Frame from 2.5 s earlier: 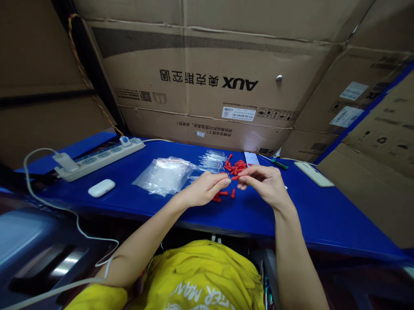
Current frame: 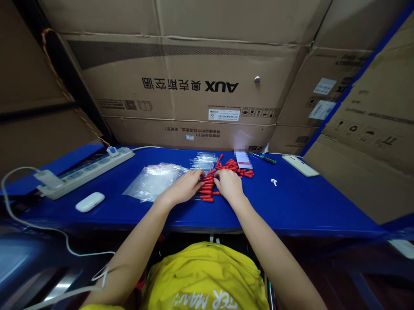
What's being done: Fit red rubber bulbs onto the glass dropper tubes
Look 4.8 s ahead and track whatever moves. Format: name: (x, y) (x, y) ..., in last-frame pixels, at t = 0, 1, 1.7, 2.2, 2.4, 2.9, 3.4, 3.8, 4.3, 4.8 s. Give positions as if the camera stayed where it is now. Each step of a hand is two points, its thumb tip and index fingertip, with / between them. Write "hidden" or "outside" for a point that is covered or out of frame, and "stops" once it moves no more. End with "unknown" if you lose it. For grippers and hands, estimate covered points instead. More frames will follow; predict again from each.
clear glass dropper tube: hidden (218, 175) (218, 177) (221, 179) (220, 180) (226, 178) (226, 177) (213, 174) (211, 171) (214, 174)
left hand: (202, 182)/(205, 179) (201, 181)/(204, 181) (202, 183)/(208, 177) (207, 184)/(210, 178) (210, 187)/(210, 178) (210, 186)/(210, 177) (210, 188)/(212, 179) (212, 180)/(215, 168) (207, 171)/(208, 175) (210, 173)/(211, 178)
right hand: (216, 178)/(215, 179) (224, 177)/(223, 175) (223, 179)/(224, 177) (230, 183)/(226, 179) (229, 184)/(226, 180) (236, 179)/(232, 179) (235, 175)/(230, 175) (229, 167)/(228, 167) (237, 176)/(232, 172) (236, 176)/(232, 177)

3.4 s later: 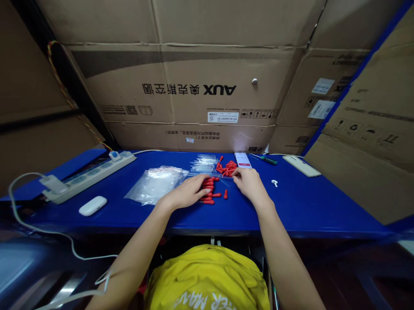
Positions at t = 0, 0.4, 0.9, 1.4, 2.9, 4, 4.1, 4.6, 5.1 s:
clear glass dropper tube: (226, 178) (213, 176) (211, 173) (214, 176) (208, 173) (210, 175) stops
red rubber bulb: hidden hidden (236, 178) (236, 178) (214, 171) (214, 173) stops
left hand: (210, 190)/(212, 181) (212, 182)/(216, 170) (207, 173)/(208, 177) (210, 176)/(212, 180) (208, 173)/(206, 182) (208, 177)/(207, 182) (208, 177)/(207, 182) (210, 179)/(206, 186) (212, 180)/(209, 183)
right hand: (236, 177)/(231, 177) (229, 169)/(228, 169) (238, 177)/(232, 174) (237, 178)/(233, 178) (213, 176)/(216, 170) (213, 176)/(215, 173) (213, 176)/(215, 174) (213, 178)/(215, 176) (216, 178)/(217, 174)

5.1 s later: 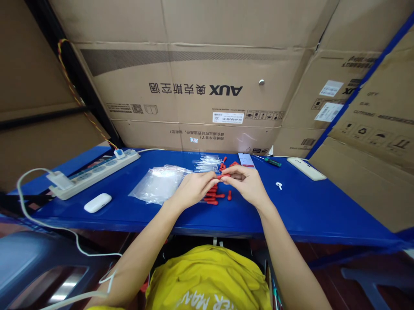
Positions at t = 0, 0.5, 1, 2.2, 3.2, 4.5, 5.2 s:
clear glass dropper tube: (215, 177) (217, 176) (216, 177) (217, 178) (216, 178) (216, 178) (206, 177)
left hand: (217, 180)/(213, 183) (214, 179)/(210, 183) (214, 179)/(209, 184) (216, 180)/(209, 184) (216, 180)/(209, 185) (216, 180)/(209, 186) (209, 176)/(210, 176)
right hand: (221, 179)/(222, 174) (227, 174)/(228, 172) (226, 175)/(227, 174) (225, 175)/(226, 174) (224, 176)/(225, 175) (224, 176)/(226, 176) (218, 178)/(217, 177)

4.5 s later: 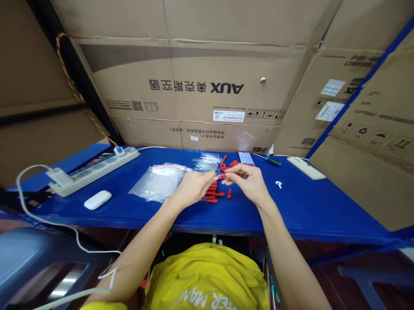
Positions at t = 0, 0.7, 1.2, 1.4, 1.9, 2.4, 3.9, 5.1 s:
clear glass dropper tube: (216, 177) (206, 176) (203, 178) (203, 178) (203, 178) hidden hidden hidden
red rubber bulb: (223, 176) (215, 176) (213, 179) (216, 178) (216, 178) (216, 178) (216, 178) hidden
clear glass dropper tube: hidden hidden hidden hidden hidden (223, 180) (214, 172) (214, 168)
left hand: (216, 178)/(210, 184) (209, 174)/(210, 174) (199, 167)/(201, 169) (198, 167)/(200, 169) (204, 176)/(206, 179) (206, 178)/(207, 179) (210, 173)/(212, 174) (212, 171)/(215, 172)
right hand: (224, 175)/(226, 175) (218, 177)/(217, 176) (212, 184)/(211, 182) (224, 176)/(221, 174) (227, 181)/(222, 176) (230, 182)/(228, 180) (231, 175)/(230, 175) (221, 172)/(221, 169)

